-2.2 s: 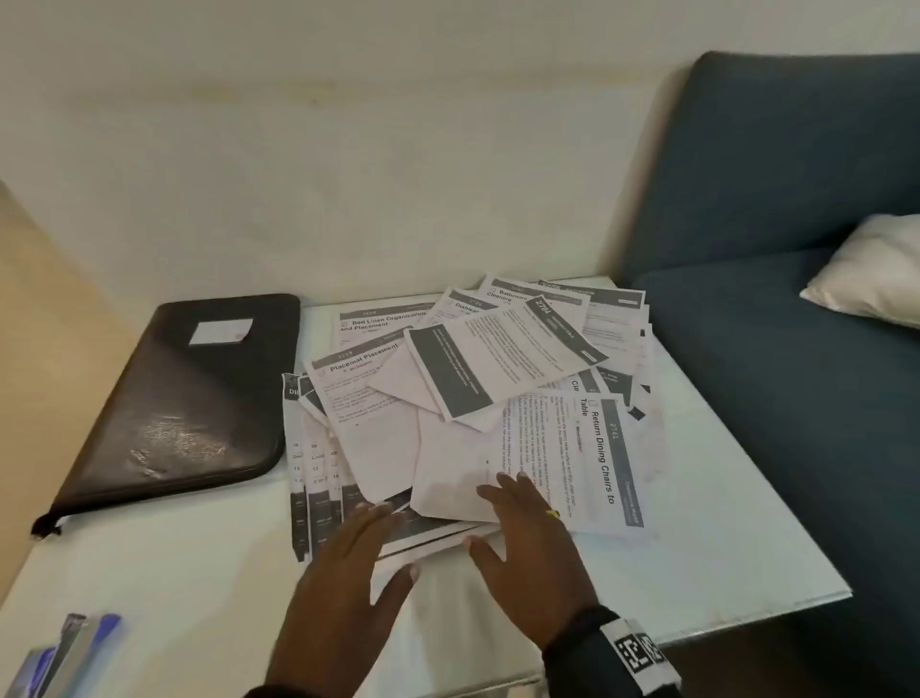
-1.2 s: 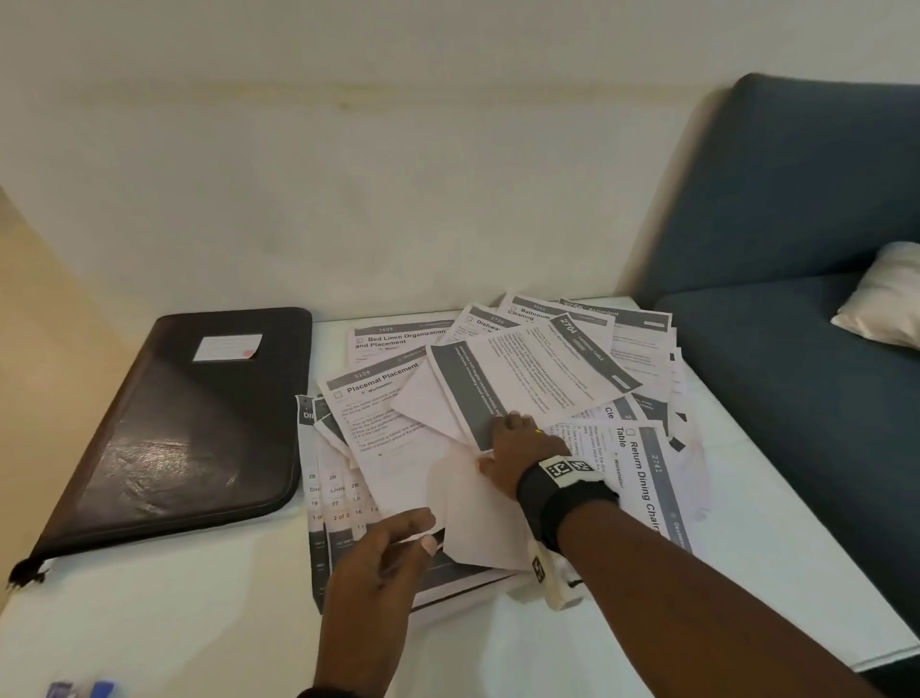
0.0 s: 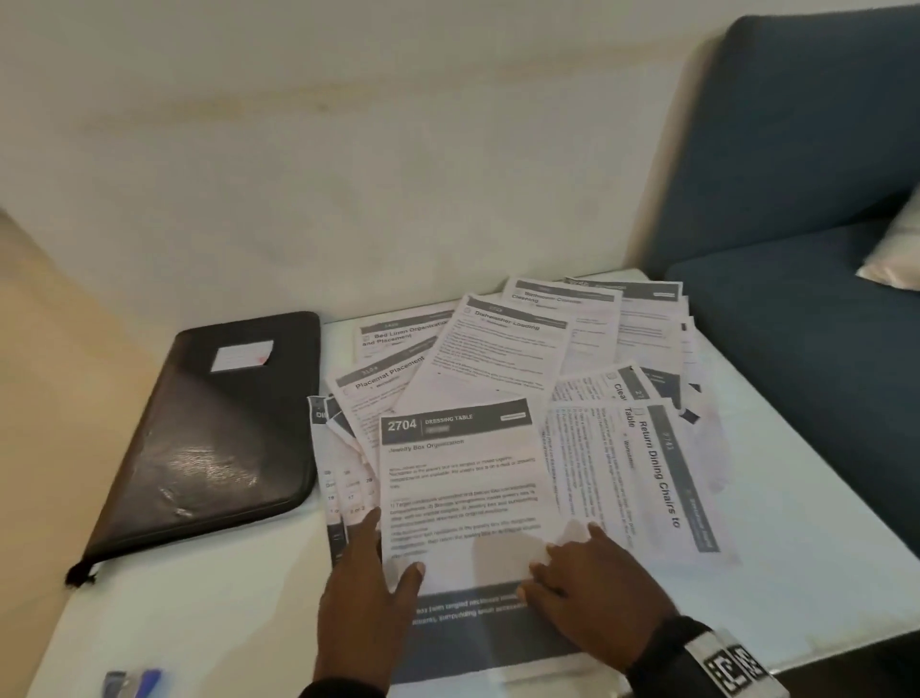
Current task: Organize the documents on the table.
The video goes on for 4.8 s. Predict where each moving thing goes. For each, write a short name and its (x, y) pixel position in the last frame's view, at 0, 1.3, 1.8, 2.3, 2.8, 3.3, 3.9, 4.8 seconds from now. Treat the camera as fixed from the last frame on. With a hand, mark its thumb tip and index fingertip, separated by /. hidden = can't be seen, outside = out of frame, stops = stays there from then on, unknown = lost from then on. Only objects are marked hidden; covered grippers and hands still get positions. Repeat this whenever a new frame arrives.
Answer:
Jewelry Box Organization sheet (2704): (471, 525) (457, 498) (435, 499) (407, 497) (426, 510) (450, 520) (471, 531) (493, 539)
Return Dining Chairs to Table sheet: (597, 475) (597, 475) (597, 475) (588, 477) (585, 484) (595, 483) (623, 459) (657, 439)
left hand: (421, 566)/(391, 506) (398, 561)/(398, 520) (394, 545)/(376, 515) (370, 535)/(353, 515) (380, 539)/(378, 519) (406, 548)/(396, 519) (419, 554)/(414, 533) (428, 569)/(428, 521)
right hand: (517, 576)/(536, 582) (554, 528)/(555, 518) (548, 528)/(553, 527) (639, 521)/(682, 486) (629, 517)/(691, 477) (688, 524)/(706, 469) (734, 461)/(745, 450) (690, 464)/(685, 443)

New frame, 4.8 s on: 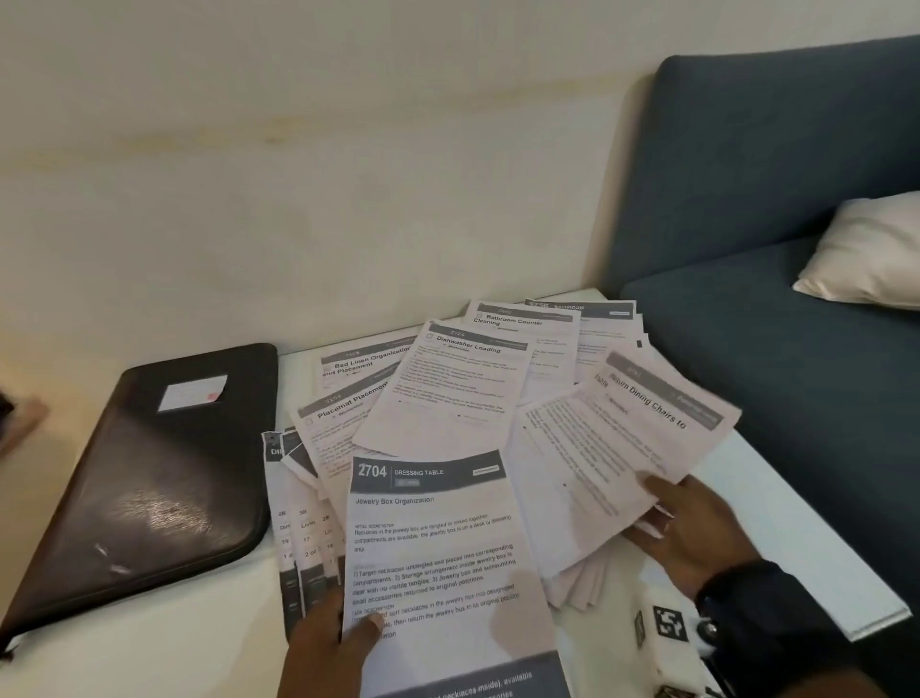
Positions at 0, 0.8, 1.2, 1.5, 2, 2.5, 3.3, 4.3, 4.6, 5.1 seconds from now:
Jewelry Box Organization sheet (2704): (446, 576) (442, 579) (436, 569) (428, 566) (416, 562) (415, 553) (425, 557) (419, 557) (418, 557) (445, 595)
Return Dining Chairs to Table sheet: (604, 461) (660, 444) (653, 422) (622, 438) (565, 468) (487, 461) hidden hidden hidden (407, 450)
Clean Door Panel sheet: (552, 409) (552, 409) (552, 409) (552, 409) (552, 409) (552, 409) (552, 409) (553, 475) (570, 474) (565, 474)
left hand: (381, 613)/(381, 561) (372, 606)/(372, 579) (374, 606)/(371, 570) unknown
right hand: (641, 482)/(635, 460) (693, 491)/(692, 456) (691, 474)/(687, 442) unknown

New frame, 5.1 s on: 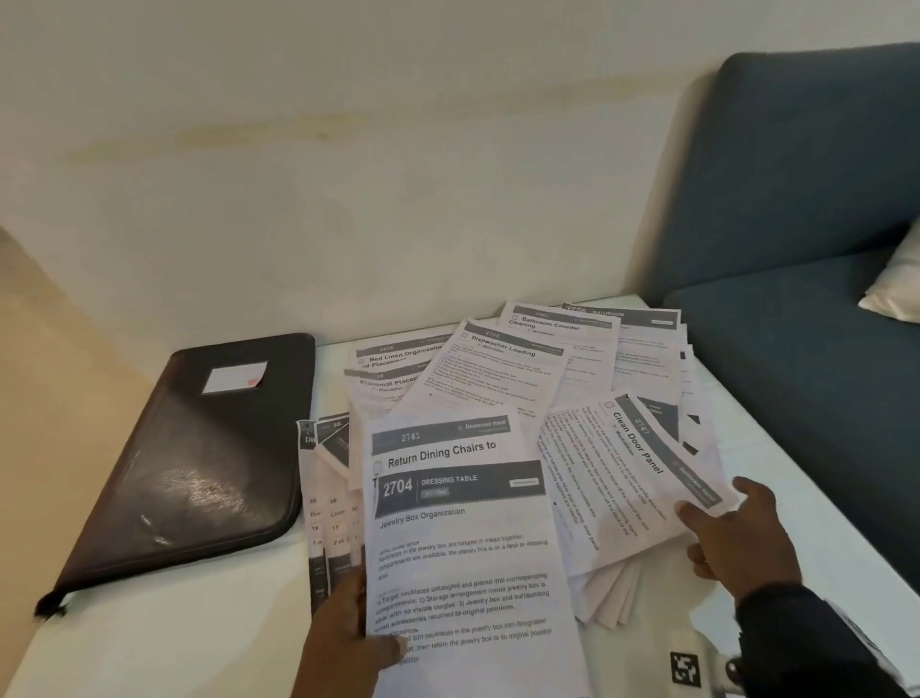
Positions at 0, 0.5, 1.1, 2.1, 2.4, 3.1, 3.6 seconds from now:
Jewelry Box Organization sheet (2704): (471, 597) (466, 586) (439, 583) (420, 563) (436, 587) (441, 601) (447, 609)
Return Dining Chairs to Table sheet: (446, 449) (431, 447) (384, 446) (395, 461) (395, 461) (395, 461) hidden
Clean Door Panel sheet: (604, 486) (590, 490) (524, 516) stops
Dishwasher Loading sheet: (486, 386) (486, 386) (463, 387) (621, 363) (637, 421) (557, 466) (478, 468)
left hand: (406, 661)/(396, 576) (404, 664)/(404, 580) (382, 638)/(376, 550) (343, 577)/(338, 565) (351, 591)/(358, 571) (359, 589)/(362, 559) (373, 591)/(368, 568)
right hand: (680, 505)/(726, 481) (669, 495)/(715, 474) (521, 400)/(553, 397) (672, 414)/(672, 404) (685, 474)/(687, 458) (625, 515)/(611, 492) (564, 628)/(532, 580)

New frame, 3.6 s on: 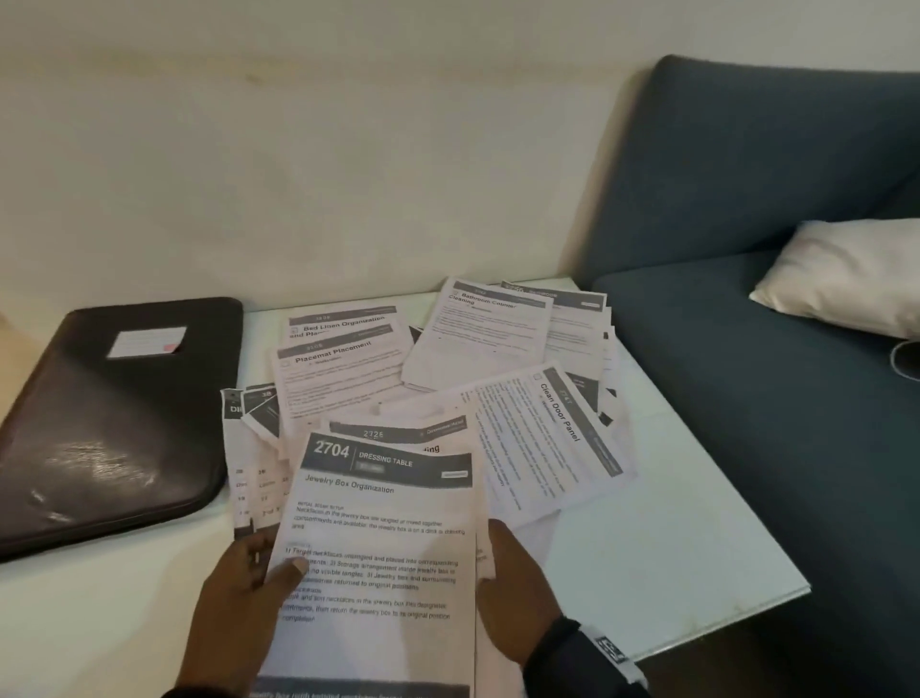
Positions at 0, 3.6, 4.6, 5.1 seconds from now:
Jewelry Box Organization sheet (2704): (377, 568) (345, 494) (370, 498) (330, 506)
Clean Door Panel sheet: (517, 446) (531, 465) hidden hidden
left hand: (302, 557)/(297, 534) (302, 540)/(289, 518) (295, 529)/(298, 504) (289, 534)/(247, 490)
right hand: (486, 578)/(459, 537) (573, 482)/(573, 474) (433, 498)/(422, 466) (420, 523)/(418, 464)

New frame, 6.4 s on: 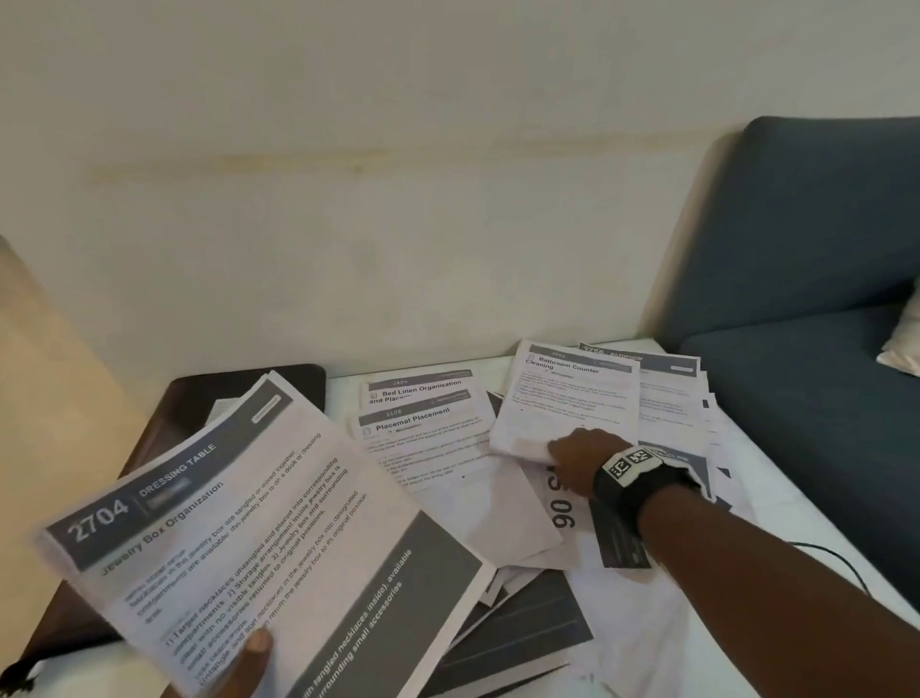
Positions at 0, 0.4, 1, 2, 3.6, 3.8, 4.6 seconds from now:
Jewelry Box Organization sheet (2704): hidden hidden (288, 591) (501, 623) hidden (307, 576) (505, 677)
Bathroom Counter Cleaning sheet: hidden hidden (564, 618) (638, 645) hidden hidden hidden
Bedside Table Cleaning sheet: hidden (573, 418) (573, 418) (573, 418) (560, 648) (554, 645) (583, 544)

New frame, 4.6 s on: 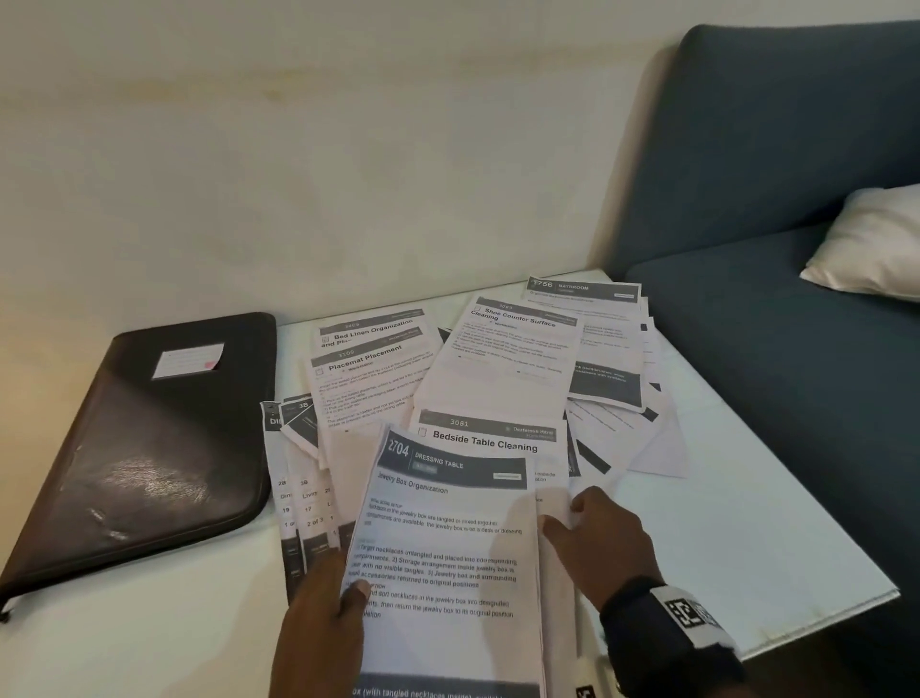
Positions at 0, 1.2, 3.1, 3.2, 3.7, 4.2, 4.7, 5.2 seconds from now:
Jewelry Box Organization sheet (2704): (448, 568) (417, 529) (131, 507) (128, 506) (291, 516) (443, 541) (442, 539) (450, 537)
Shoe Counter Surface Cleaning sheet: (503, 367) (503, 367) (462, 536) (459, 570) (474, 571) (530, 491) hidden hidden
left hand: (362, 588)/(362, 541) (380, 568)/(324, 514) (133, 553)/(113, 553) (147, 550)/(107, 539) (272, 558)/(259, 531) (394, 598)/(327, 520) (402, 588)/(376, 510) (358, 573)/(365, 564)
right hand: (543, 511)/(572, 511) (497, 534)/(491, 476) (529, 656)/(501, 648) (509, 649)/(500, 662) (510, 576)/(544, 531) (544, 525)/(552, 546) (504, 567)/(508, 542) (520, 551)/(510, 525)

